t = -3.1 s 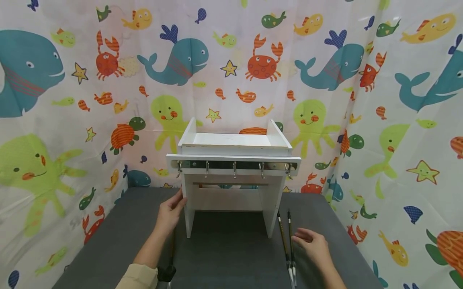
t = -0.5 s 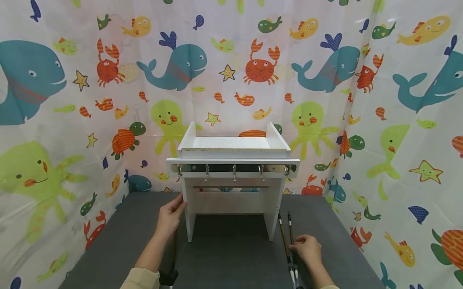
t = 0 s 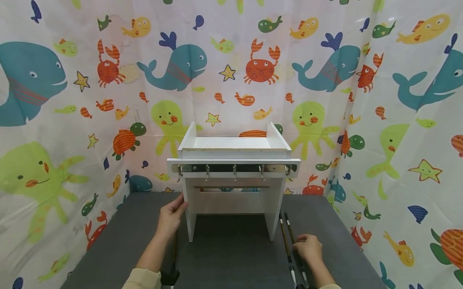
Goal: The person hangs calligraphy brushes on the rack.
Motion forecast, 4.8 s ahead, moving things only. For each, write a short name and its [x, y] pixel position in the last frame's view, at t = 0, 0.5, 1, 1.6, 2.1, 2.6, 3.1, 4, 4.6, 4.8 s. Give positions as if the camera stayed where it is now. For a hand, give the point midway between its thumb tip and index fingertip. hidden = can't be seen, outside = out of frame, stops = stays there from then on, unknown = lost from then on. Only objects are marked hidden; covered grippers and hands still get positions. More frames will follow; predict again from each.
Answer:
calligraphy brush with dark brown handle: [295, 249] [298, 248] [301, 244] [301, 239] [301, 234] [301, 229] [300, 224] [298, 220] [292, 217] [288, 218]
right hand: [297, 241] [299, 241] [301, 237] [303, 231] [301, 224] [300, 219] [299, 218] [297, 213] [289, 213] [285, 214]

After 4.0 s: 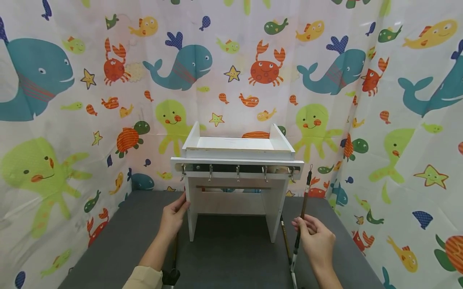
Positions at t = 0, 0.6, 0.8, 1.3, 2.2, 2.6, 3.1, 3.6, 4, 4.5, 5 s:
calligraphy brush with dark brown handle: [301, 222] [295, 219] [291, 219] [278, 224] [266, 230] [265, 232] [265, 232] [263, 231] [261, 227] [261, 220] [261, 215]
right hand: [299, 214] [292, 215] [288, 215] [275, 220] [265, 230] [263, 232] [262, 231] [260, 230] [258, 227] [257, 222] [258, 219]

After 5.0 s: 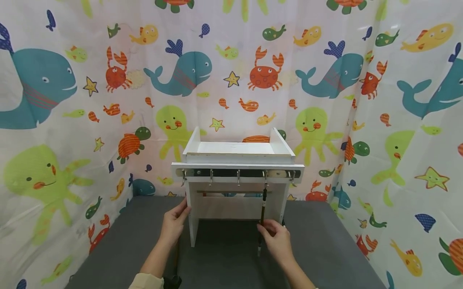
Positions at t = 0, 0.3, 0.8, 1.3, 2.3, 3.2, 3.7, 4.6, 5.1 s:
right hand: [259, 223] [263, 218] [269, 219] [274, 219] [289, 224] [293, 229] [293, 231] [294, 240] [294, 245]

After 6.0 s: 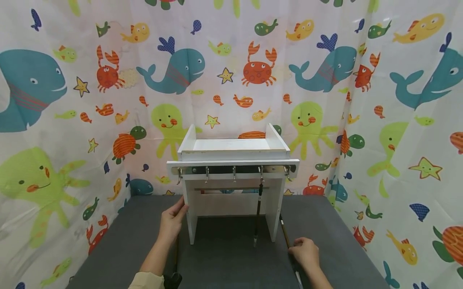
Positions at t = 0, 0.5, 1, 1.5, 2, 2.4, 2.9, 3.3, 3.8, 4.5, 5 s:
calligraphy brush with light brown handle: [290, 252] [291, 249] [295, 244] [294, 237] [297, 230] [300, 226] [296, 225] [293, 221] [286, 221] [270, 226] [261, 229]
right hand: [293, 245] [295, 244] [295, 241] [293, 232] [296, 224] [297, 222] [294, 221] [290, 218] [284, 219] [268, 227] [260, 228]

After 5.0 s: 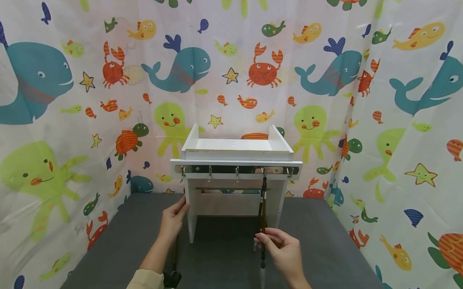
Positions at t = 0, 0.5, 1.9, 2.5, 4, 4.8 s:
calligraphy brush with light brown handle: [263, 231] [254, 234] [247, 236] [248, 237] [243, 230] [237, 218]
right hand: [262, 231] [252, 235] [248, 239] [247, 240] [242, 234] [244, 226]

